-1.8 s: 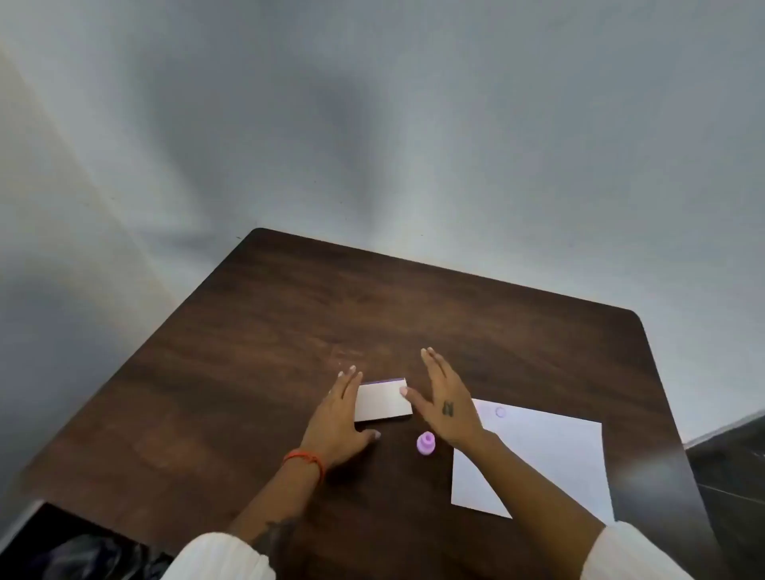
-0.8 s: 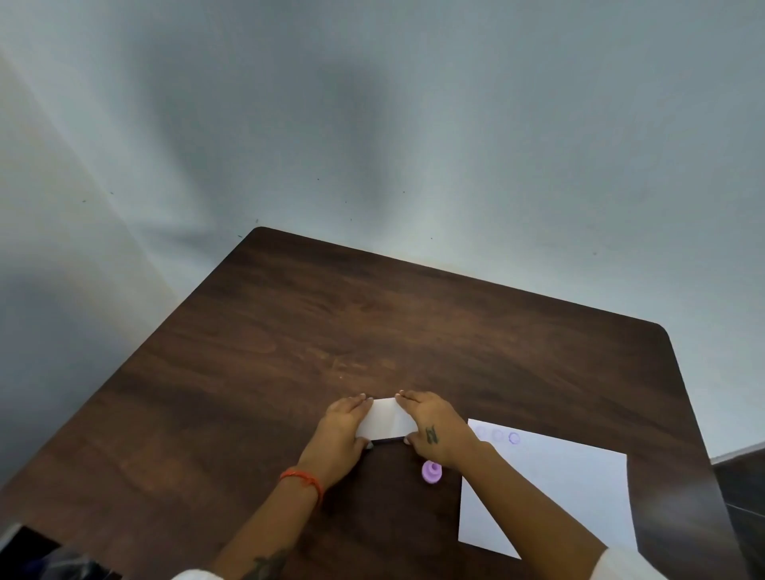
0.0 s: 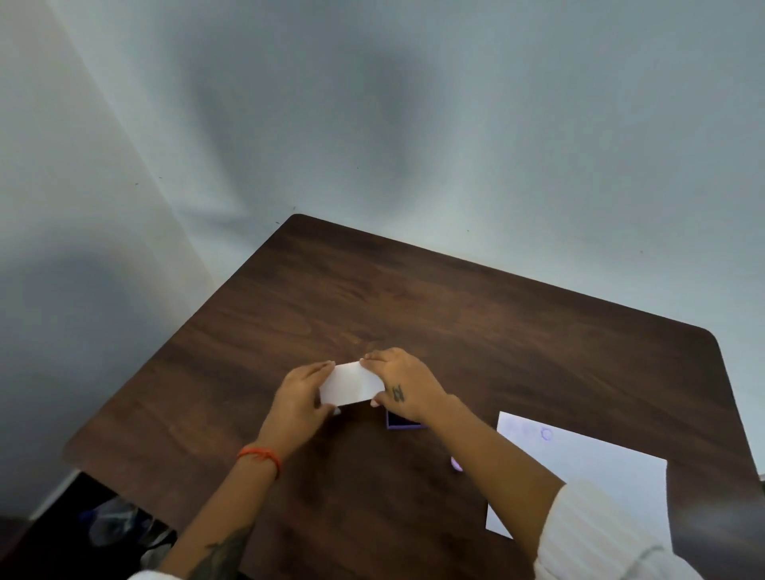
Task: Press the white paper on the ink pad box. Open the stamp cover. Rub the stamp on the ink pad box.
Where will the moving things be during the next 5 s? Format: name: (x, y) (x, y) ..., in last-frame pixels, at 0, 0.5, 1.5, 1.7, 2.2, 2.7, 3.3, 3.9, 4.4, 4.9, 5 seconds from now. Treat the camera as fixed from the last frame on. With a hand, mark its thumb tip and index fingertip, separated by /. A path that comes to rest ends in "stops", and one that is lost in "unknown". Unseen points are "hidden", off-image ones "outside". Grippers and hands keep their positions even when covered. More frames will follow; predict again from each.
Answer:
white rectangular ink pad cover: (350, 384) (337, 412) (327, 413) stops
small pink stamp: (457, 463) (459, 462) (464, 460) (465, 457) (480, 454) (478, 453) (477, 454) (502, 448) (494, 433) (477, 421) (476, 420)
round pink stamp cap: hidden hidden hidden hidden (474, 458) (473, 455) (476, 456) (459, 467) stops
left hand: (335, 404)/(329, 357) (326, 434)/(318, 385) (469, 470)/(472, 448) (469, 465)/(471, 450) (481, 460)/(480, 443) (479, 457)/(478, 438) (481, 457)/(479, 439) (461, 475)/(463, 452) (404, 430)/(396, 398) (403, 431)/(391, 377) (403, 429)/(392, 377)
right hand: (374, 398)/(363, 354) (361, 420)/(347, 379) (457, 447)/(462, 460) (456, 452)/(462, 460) (474, 445)/(482, 448) (477, 446)/(482, 444) (481, 445)/(480, 447) (510, 454)/(498, 448) (498, 443)/(490, 432) (483, 430)/(479, 412) (481, 429)/(476, 411)

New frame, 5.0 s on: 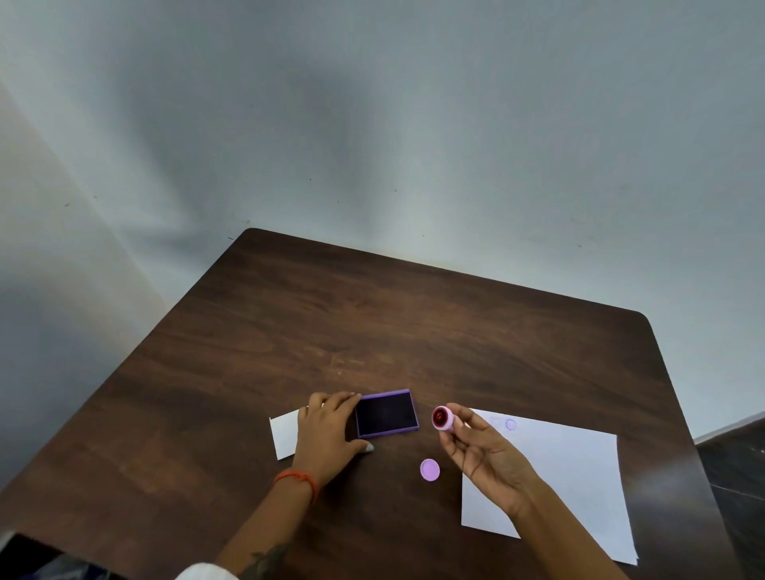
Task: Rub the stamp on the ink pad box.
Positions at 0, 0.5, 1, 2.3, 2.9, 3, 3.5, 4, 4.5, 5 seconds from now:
small pink stamp: (443, 419) (388, 411) (373, 422) (372, 428) (369, 420) (368, 420) (370, 407) (369, 410) (370, 423) (371, 421)
right hand: (449, 427)/(442, 410) (391, 407)/(385, 396) (373, 428)/(364, 403) (373, 431)/(364, 409) (371, 430)/(364, 402) (370, 430)/(363, 402) (379, 403)/(373, 402) (374, 413)/(366, 396) (374, 429)/(365, 401) (376, 416)/(371, 407)

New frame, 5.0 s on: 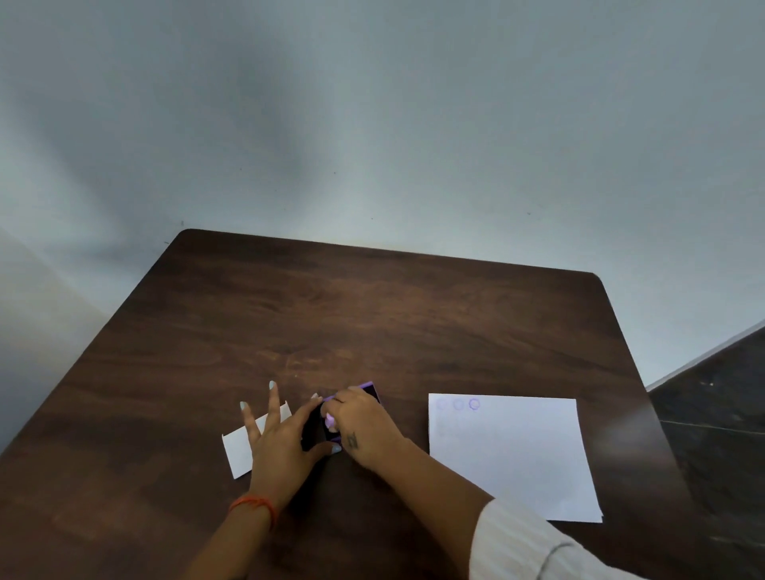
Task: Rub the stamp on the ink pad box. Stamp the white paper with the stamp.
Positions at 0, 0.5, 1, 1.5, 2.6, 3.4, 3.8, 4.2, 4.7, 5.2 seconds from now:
small pink stamp: (331, 422) (489, 421) (544, 434) (515, 398) (483, 405) (482, 405) (481, 406) (507, 383) (527, 409) (475, 451)
left hand: (337, 436)/(321, 389) (386, 437)/(356, 379) (474, 451)/(461, 386) (471, 455)/(453, 389) (472, 454)/(453, 389) (470, 455)/(450, 388) (469, 456)/(448, 388) (471, 457)/(451, 389) (455, 439)/(437, 378) (405, 484)/(386, 430)
right hand: (335, 417)/(331, 407) (492, 424)/(480, 414) (546, 439)/(533, 426) (510, 396)/(511, 389) (477, 412)/(475, 388) (478, 413)/(477, 394) (479, 427)/(479, 404) (506, 382)/(500, 379) (530, 411)/(521, 401) (477, 453)/(468, 443)

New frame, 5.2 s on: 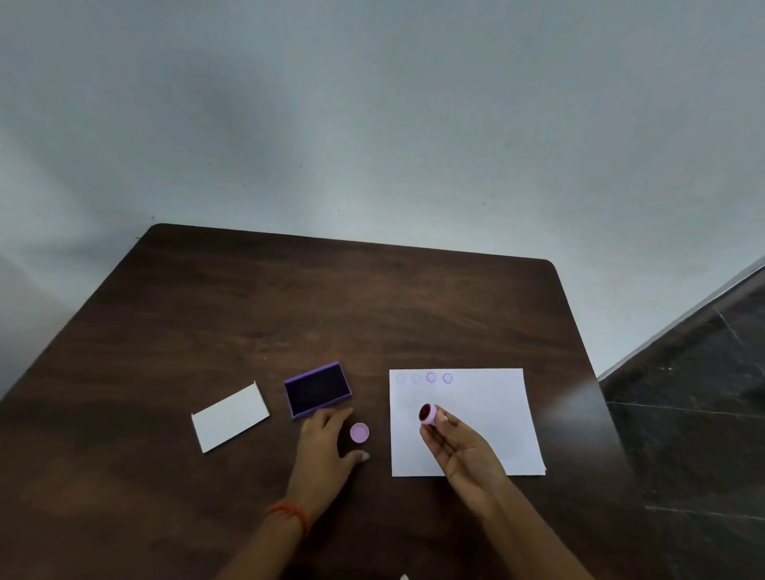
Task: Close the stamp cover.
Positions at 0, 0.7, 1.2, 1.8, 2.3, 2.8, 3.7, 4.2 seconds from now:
small pink stamp: (429, 415) (399, 419) (392, 421) (387, 423) (384, 424) (388, 421) (374, 410) (368, 419)
round pink stamp cap: (360, 433) (378, 424) (375, 423) (376, 425) (374, 425) (376, 423) (363, 414) (367, 426)
left hand: (367, 450)/(350, 403) (382, 430)/(384, 412) (383, 433)/(388, 414) (383, 429)/(383, 417) (384, 431)/(383, 418) (382, 430)/(383, 414) (366, 432)/(360, 396) (357, 444)/(354, 403)
right hand: (431, 416)/(424, 409) (390, 415)/(393, 405) (384, 417)/(386, 407) (378, 416)/(382, 414) (384, 418)/(390, 416) (379, 422)/(382, 414) (363, 410)/(370, 408) (357, 415)/(366, 415)

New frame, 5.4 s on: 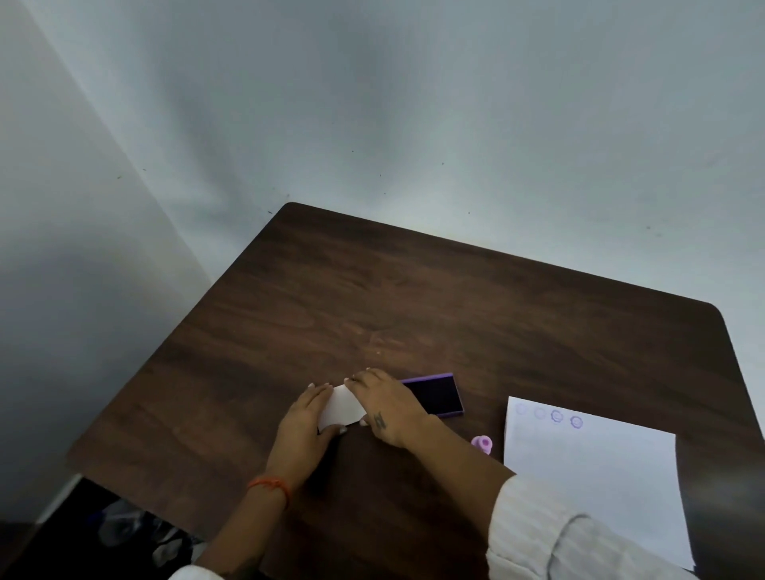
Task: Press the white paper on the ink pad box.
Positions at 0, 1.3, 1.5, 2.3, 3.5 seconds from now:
white rectangular ink pad cover: (342, 407) (430, 401) stops
left hand: (341, 423)/(328, 380) (425, 414)/(413, 368) (423, 414)/(411, 369) (422, 420)/(395, 378) (406, 401)/(394, 373)
right hand: (364, 415)/(347, 370) (448, 418)/(437, 372) (447, 418)/(436, 371) (447, 417)/(443, 368) (446, 412)/(445, 365)

